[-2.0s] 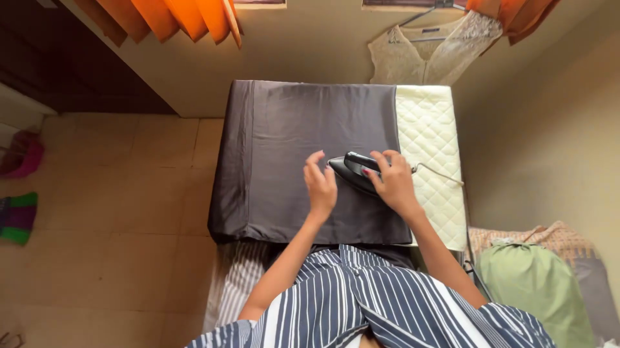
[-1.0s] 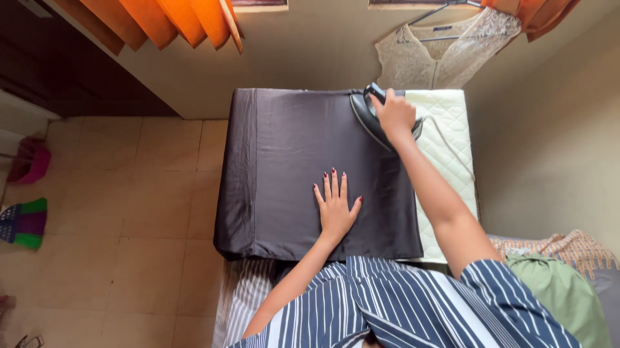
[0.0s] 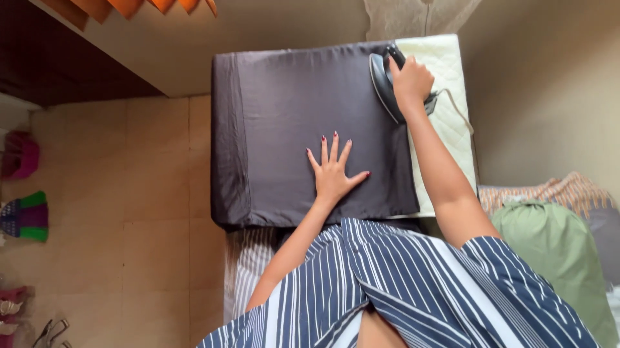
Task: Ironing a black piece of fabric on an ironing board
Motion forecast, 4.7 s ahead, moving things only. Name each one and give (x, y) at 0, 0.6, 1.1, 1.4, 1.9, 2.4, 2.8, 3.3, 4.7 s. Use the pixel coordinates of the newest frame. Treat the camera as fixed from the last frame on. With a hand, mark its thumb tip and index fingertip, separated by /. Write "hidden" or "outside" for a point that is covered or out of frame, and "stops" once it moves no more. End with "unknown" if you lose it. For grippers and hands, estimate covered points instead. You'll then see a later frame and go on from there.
black corded clothes iron: (396, 87) (397, 88) (387, 88) (385, 90) (386, 80) (383, 87) (377, 97) (373, 102) (384, 168)
left hand: (369, 174)/(350, 141) (367, 172)/(349, 139) (366, 172)/(348, 140) (366, 172)/(348, 139) (366, 172)/(349, 138) (367, 175)/(349, 141) (366, 171)/(344, 139) (296, 130)/(293, 116) (291, 127)/(284, 139)
right hand: (390, 59)/(408, 70) (389, 56)/(407, 67) (391, 72)/(400, 69) (392, 72)/(396, 69) (388, 64)/(393, 61) (381, 73)/(390, 67) (375, 88)/(381, 79) (370, 92)/(378, 86) (384, 161)/(391, 160)

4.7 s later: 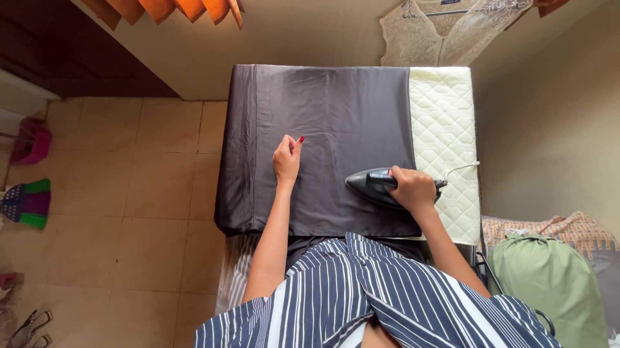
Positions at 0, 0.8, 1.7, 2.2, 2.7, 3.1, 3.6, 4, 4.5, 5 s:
black corded clothes iron: (389, 187) (385, 179) (383, 172) (383, 172) (382, 172) (382, 174) stops
right hand: (390, 180)/(397, 180) (383, 169)/(395, 169) (380, 161)/(393, 162) (382, 162)/(392, 162) (383, 158)/(392, 163) (378, 166)/(390, 164) stops

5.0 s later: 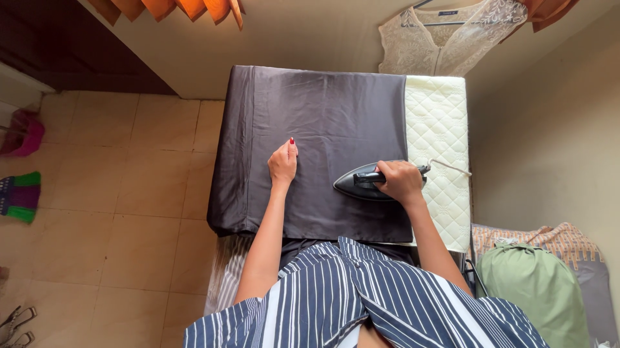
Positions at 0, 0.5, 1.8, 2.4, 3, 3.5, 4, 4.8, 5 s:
black corded clothes iron: (377, 181) (377, 180) (373, 177) (373, 176) (373, 172) (377, 213) (381, 211) (393, 211) (376, 211)
left hand: (292, 140)/(293, 156) (293, 140)/(293, 156) (293, 139)/(294, 155) (293, 139)/(293, 155) (293, 139)/(294, 154) (295, 139)/(295, 154) (318, 174)/(317, 163) stops
right hand: (376, 173)/(383, 172) (375, 173)/(383, 169) (374, 168)/(378, 160) (377, 168)/(378, 162) (377, 160)/(382, 159) (378, 211)/(383, 207) (382, 211)/(384, 202) (397, 215)/(397, 201) (378, 214)/(377, 201)

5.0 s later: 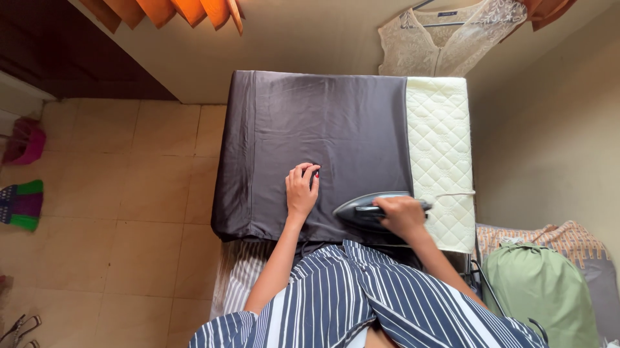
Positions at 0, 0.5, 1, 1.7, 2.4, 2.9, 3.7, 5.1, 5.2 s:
black corded clothes iron: (379, 213) (384, 203) (382, 198) (382, 199) (393, 107) (395, 116) stops
left hand: (315, 176)/(318, 167) (316, 176)/(319, 167) (316, 176)/(319, 167) (319, 177)/(321, 166) (330, 181)/(323, 162) (330, 182)/(324, 163) (330, 184)/(324, 165) (340, 191)/(334, 167) (350, 203)/(351, 179)
right hand: (381, 216)/(379, 203) (385, 200)/(391, 196) (387, 190)/(391, 190) (384, 196)/(386, 191) (400, 93)/(404, 90) (381, 111)/(393, 100) (340, 132)/(347, 116) (383, 80)/(399, 72) (386, 84)/(407, 87)

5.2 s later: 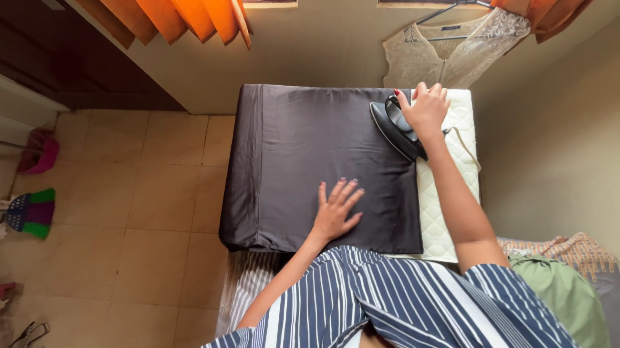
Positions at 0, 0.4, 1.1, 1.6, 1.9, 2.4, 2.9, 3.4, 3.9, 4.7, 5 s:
black corded clothes iron: (404, 128) (401, 130) (386, 119) (371, 160) (366, 123) (365, 113) (359, 158) (353, 123) (352, 130) (347, 140) (348, 162)
left hand: (360, 213)/(361, 189) (390, 245)/(403, 221) stops
right hand: (396, 95)/(417, 98) (383, 104)/(401, 114) (363, 96)/(386, 100) (349, 154)/(367, 146) (344, 111)/(365, 107) (342, 98)/(362, 95) (340, 159)/(356, 146) (330, 112)/(349, 104) (331, 123)/(348, 114) (327, 132)/(343, 122) (329, 165)/(342, 148)

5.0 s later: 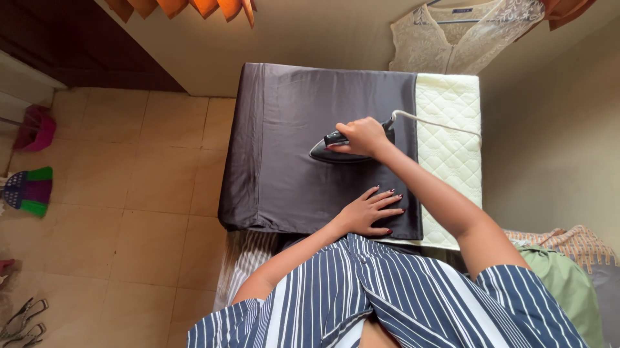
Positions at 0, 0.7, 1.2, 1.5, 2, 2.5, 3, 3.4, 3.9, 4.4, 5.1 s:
black corded clothes iron: (350, 145) (342, 128) (340, 129) (339, 136) (337, 133) (336, 127) (334, 124) (335, 125) (335, 129) (335, 134) (333, 124)
right hand: (330, 148)/(344, 132) (320, 130)/(337, 115) (317, 128)/(336, 114) (317, 139)/(331, 120) (315, 136)/(330, 118) (314, 127)/(330, 112) (312, 121)/(330, 109) (311, 120)/(330, 108) (310, 127)/(329, 114) (310, 133)/(327, 118) (311, 124)/(327, 110)

